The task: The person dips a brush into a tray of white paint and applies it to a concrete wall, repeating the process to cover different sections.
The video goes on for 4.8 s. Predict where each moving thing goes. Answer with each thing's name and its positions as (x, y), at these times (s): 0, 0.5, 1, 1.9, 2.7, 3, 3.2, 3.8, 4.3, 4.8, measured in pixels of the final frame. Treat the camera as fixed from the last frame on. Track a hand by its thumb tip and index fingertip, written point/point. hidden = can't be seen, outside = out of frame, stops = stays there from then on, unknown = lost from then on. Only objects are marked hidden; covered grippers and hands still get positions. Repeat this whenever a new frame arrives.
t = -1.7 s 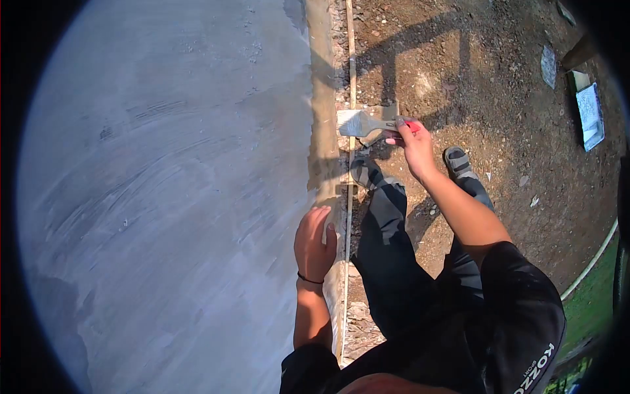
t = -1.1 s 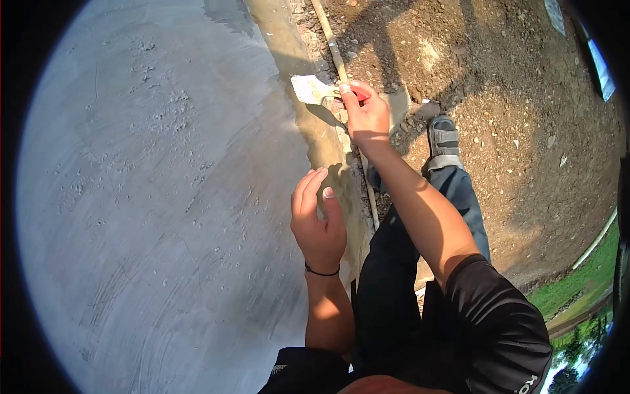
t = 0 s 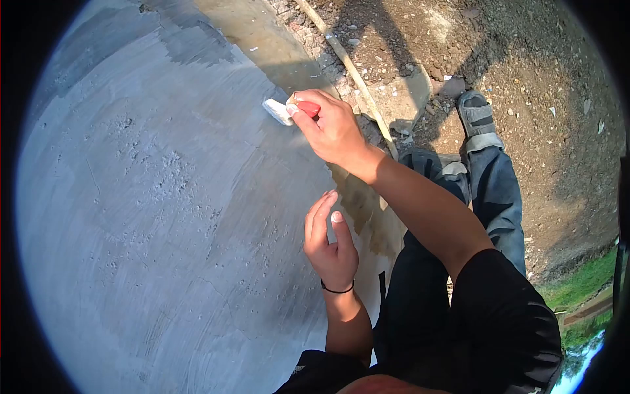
white paintbrush with red handle tip: (286, 111) (309, 145) (319, 166) (316, 125) (312, 150) (284, 102) (296, 141) (311, 108) (327, 151) (332, 192)
left hand: (334, 213)/(334, 195) (328, 220)/(327, 202) (310, 232)/(308, 210) (301, 235)/(301, 216) (314, 238)/(314, 219) (318, 239)/(318, 221) (314, 243)/(312, 224) (307, 253)/(304, 236) (306, 247)/(299, 228) (310, 276)/(307, 258)
right hand: (301, 107)/(303, 95) (320, 155)/(320, 141) (330, 178)/(331, 165) (340, 149)/(336, 138) (324, 159)/(324, 146) (284, 131)/(286, 118) (304, 161)/(308, 144) (310, 141)/(312, 127) (325, 176)/(326, 166) (336, 215)/(337, 205)

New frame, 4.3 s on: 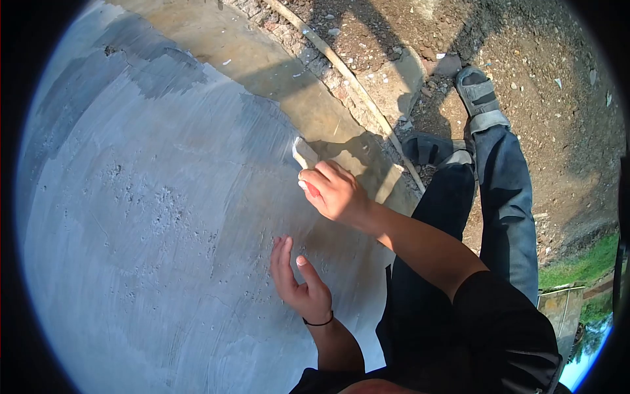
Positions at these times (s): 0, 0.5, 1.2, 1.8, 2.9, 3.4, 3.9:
white paintbrush with red handle tip: (308, 163) (319, 203) (343, 176) (328, 199) (356, 207) (351, 181) (348, 191)
left hand: (295, 262)/(287, 244) (307, 285)/(302, 268) (319, 293)/(319, 276) (313, 292)/(314, 276) (323, 291)/(322, 274) (331, 288)/(330, 273) (328, 288)/(326, 272)
right hand: (310, 188)/(308, 179) (326, 224)/(325, 215) (348, 203)/(348, 193) (341, 217)/(340, 207) (366, 231)/(364, 221) (361, 207)/(361, 196) (361, 212)/(359, 202)

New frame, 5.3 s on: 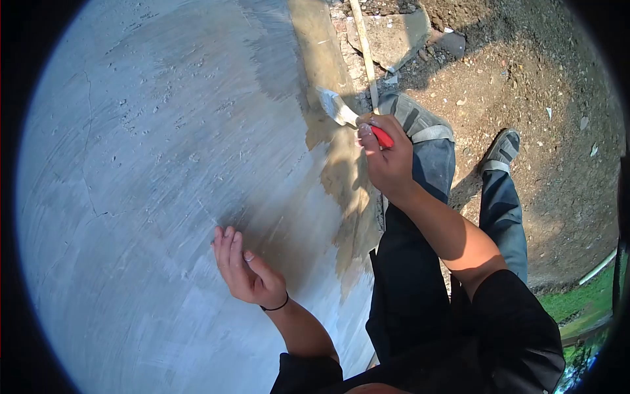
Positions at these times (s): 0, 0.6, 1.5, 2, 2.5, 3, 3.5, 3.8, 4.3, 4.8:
white paintbrush with red handle tip: (350, 116) (335, 117) (347, 123) (344, 118) (327, 130) (316, 134) (295, 102) (317, 36) (330, 141) (331, 177)
left hand: (244, 252)/(237, 231) (259, 253)/(255, 231) (284, 229)/(288, 205) (296, 222)/(298, 198) (300, 218)/(303, 195) (293, 222)/(299, 198) (293, 224)/(300, 200) (284, 219)/(289, 195) (289, 220)/(292, 195) (297, 240)/(303, 217)
right hand: (361, 131)/(362, 121) (351, 125)/(350, 114) (353, 146)/(355, 135) (350, 136)/(352, 125) (338, 154)/(339, 142) (331, 149)/(331, 136) (313, 124)/(311, 106) (321, 48)/(322, 38) (343, 167)/(343, 156) (347, 191)/(345, 179)

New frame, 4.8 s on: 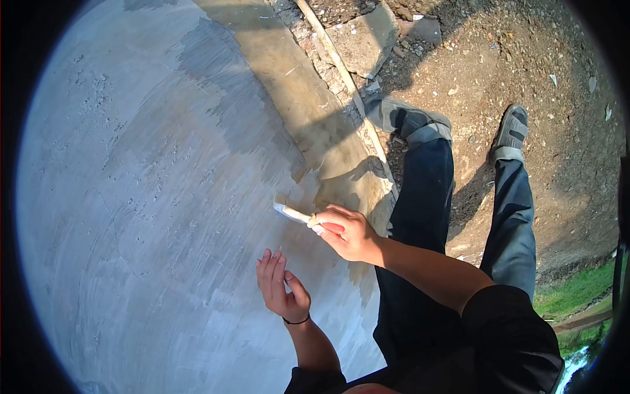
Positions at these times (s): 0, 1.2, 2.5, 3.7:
white paintbrush with red handle tip: (303, 218) (300, 204) hidden hidden

